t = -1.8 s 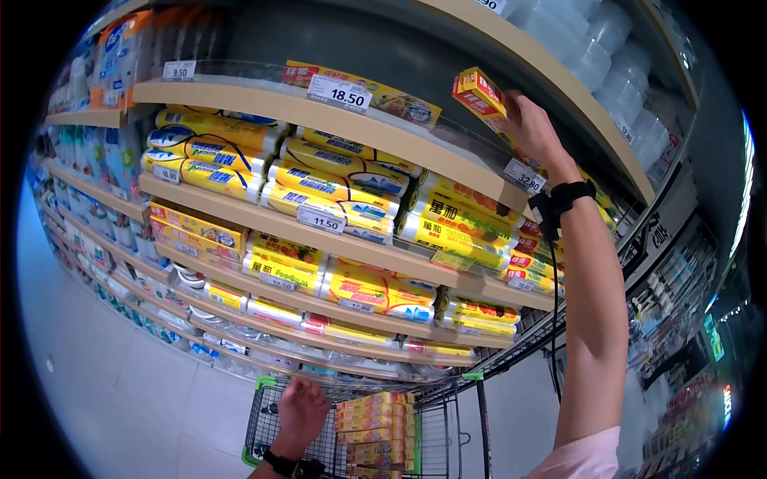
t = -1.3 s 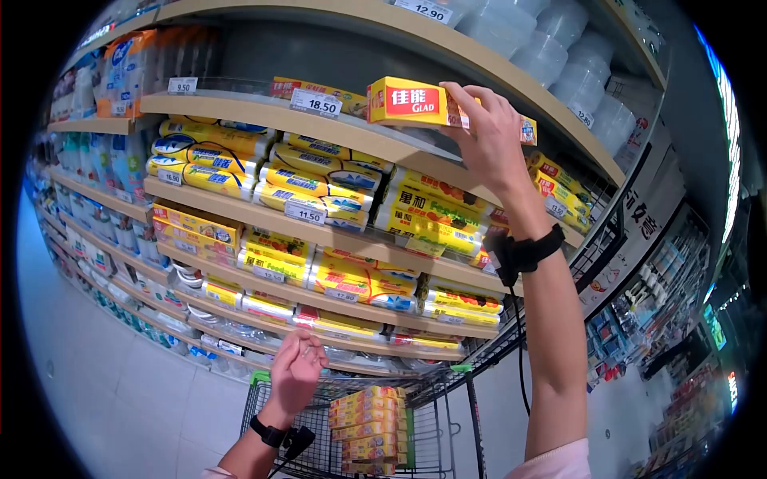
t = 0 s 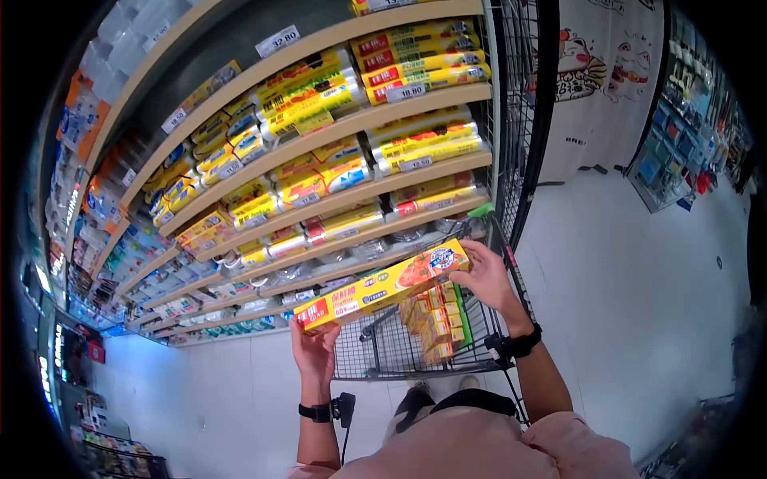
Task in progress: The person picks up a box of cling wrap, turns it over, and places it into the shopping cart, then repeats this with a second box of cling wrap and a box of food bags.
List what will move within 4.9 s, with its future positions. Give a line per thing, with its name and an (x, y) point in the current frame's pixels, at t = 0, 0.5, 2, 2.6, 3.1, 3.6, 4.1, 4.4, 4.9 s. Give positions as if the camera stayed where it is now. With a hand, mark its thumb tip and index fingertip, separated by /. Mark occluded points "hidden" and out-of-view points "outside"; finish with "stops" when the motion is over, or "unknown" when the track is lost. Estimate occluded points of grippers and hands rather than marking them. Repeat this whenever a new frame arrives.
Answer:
yellow Glad cling wrap box: (382, 286) (410, 303) (396, 306) (423, 326) (423, 331) (423, 332) hidden hidden hidden
left hand: (290, 321)/(312, 308) (318, 329)/(324, 311) (342, 331)/(319, 305) (361, 355)/(354, 344) (353, 366)/(350, 357) (369, 363)/(366, 354) (304, 320)/(308, 336) (260, 306)/(267, 319) (238, 301)/(246, 309)
right hand: (451, 275)/(454, 242) (489, 282)/(485, 263) (467, 289)/(460, 274) (436, 328)/(441, 308) (431, 325)/(423, 315) (430, 328)/(426, 320) (409, 297)/(410, 292) (312, 185)/(315, 184) (194, 73)/(199, 59)

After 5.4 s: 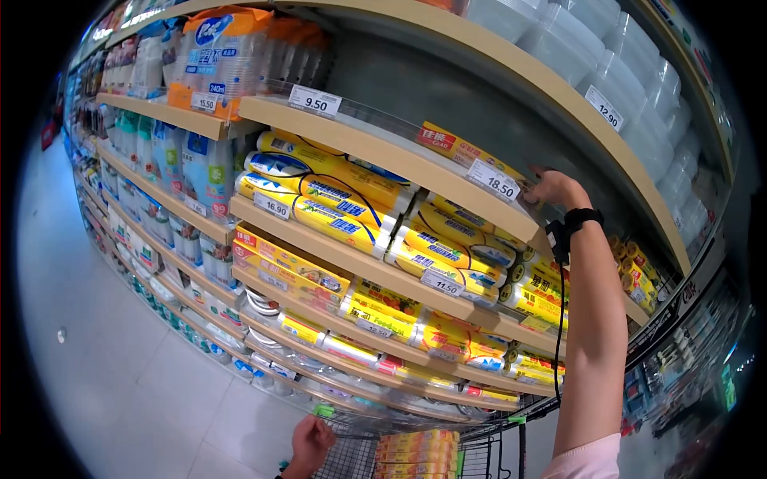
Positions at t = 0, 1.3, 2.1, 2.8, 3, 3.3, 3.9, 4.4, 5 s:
yellow Glad cling wrap box: (477, 158) (529, 245) (479, 442) (469, 452) (455, 460) (447, 470) outside outside outside
left hand: (309, 416)/(318, 430) (340, 412)/(352, 398) (441, 470)/(421, 436) (433, 467)/(415, 444) (407, 459)/(402, 449) (396, 463)/(399, 464) outside outside outside
right hand: (524, 199)/(530, 172) (598, 309)/(620, 282) (529, 447)/(544, 428) (513, 462)/(531, 440) (505, 467)/(515, 446) (496, 473)/(500, 454) outside outside outside

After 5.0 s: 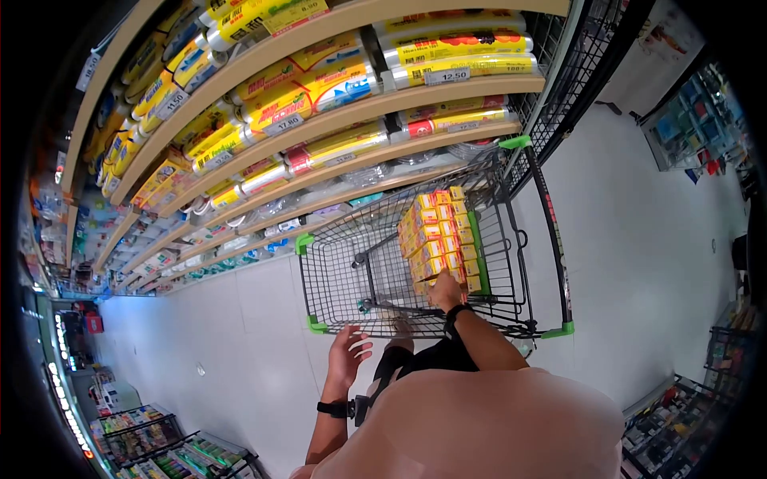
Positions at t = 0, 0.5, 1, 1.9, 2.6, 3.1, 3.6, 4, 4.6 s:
yellow Glad food bag roll: hidden hidden hidden hidden hidden hidden (436, 195) (383, 257) (383, 261)
left hand: (345, 327)/(358, 329) (351, 313)/(354, 318) (353, 303)/(359, 320) (307, 267)/(309, 269) (295, 256)/(299, 261) (297, 253)/(300, 251) (346, 292)/(294, 222) (274, 303)/(289, 283) (330, 346)/(267, 306)
right hand: (429, 287)/(444, 277) (443, 284)/(450, 271) (471, 245)/(473, 243) unknown

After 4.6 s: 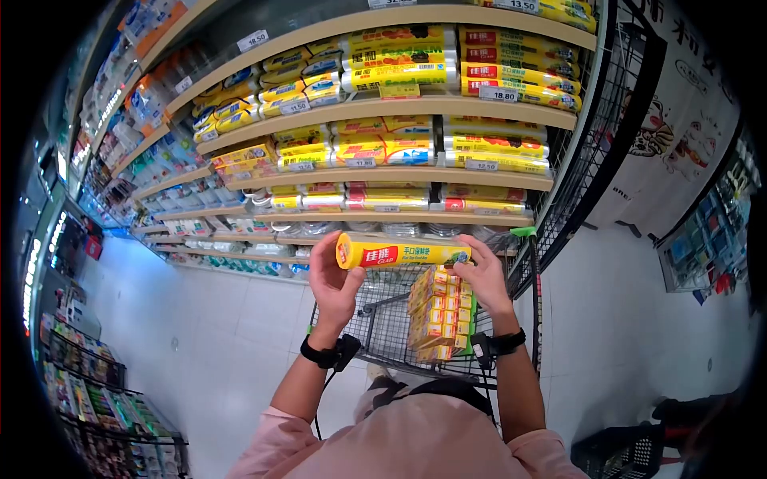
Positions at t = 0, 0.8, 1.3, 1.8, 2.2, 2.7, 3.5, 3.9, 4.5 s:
yellow Glad food bag roll: (404, 253) (420, 262) (427, 253) (431, 253) (448, 269) (444, 257) (447, 262) (445, 276) (443, 323)
left hand: (361, 267)/(335, 232) (391, 282)/(372, 262) (374, 262)/(358, 234) (370, 262)/(367, 231) (423, 296)/(411, 252) (398, 269)/(382, 235) (390, 274)/(380, 250) (375, 271)/(394, 285) (376, 313)/(382, 321)
right hand: (457, 264)/(460, 239) (469, 259)/(468, 243) (482, 264)/(490, 239) (497, 258)/(497, 238) (495, 261)/(489, 246) (508, 262)/(508, 244) (503, 273)/(512, 244) (493, 282)/(500, 254) (462, 318)/(468, 305)

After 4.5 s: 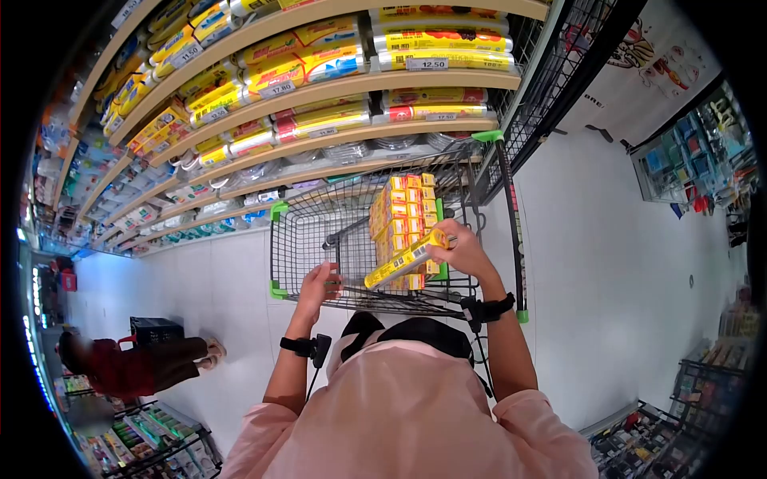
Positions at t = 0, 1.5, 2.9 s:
yellow Glad food bag roll: (406, 260) (388, 278) hidden
left hand: (327, 262)/(338, 267) (308, 278)/(315, 283) (284, 214)/(292, 219)
right hand: (428, 250)/(433, 233) (400, 277)/(398, 276) unknown

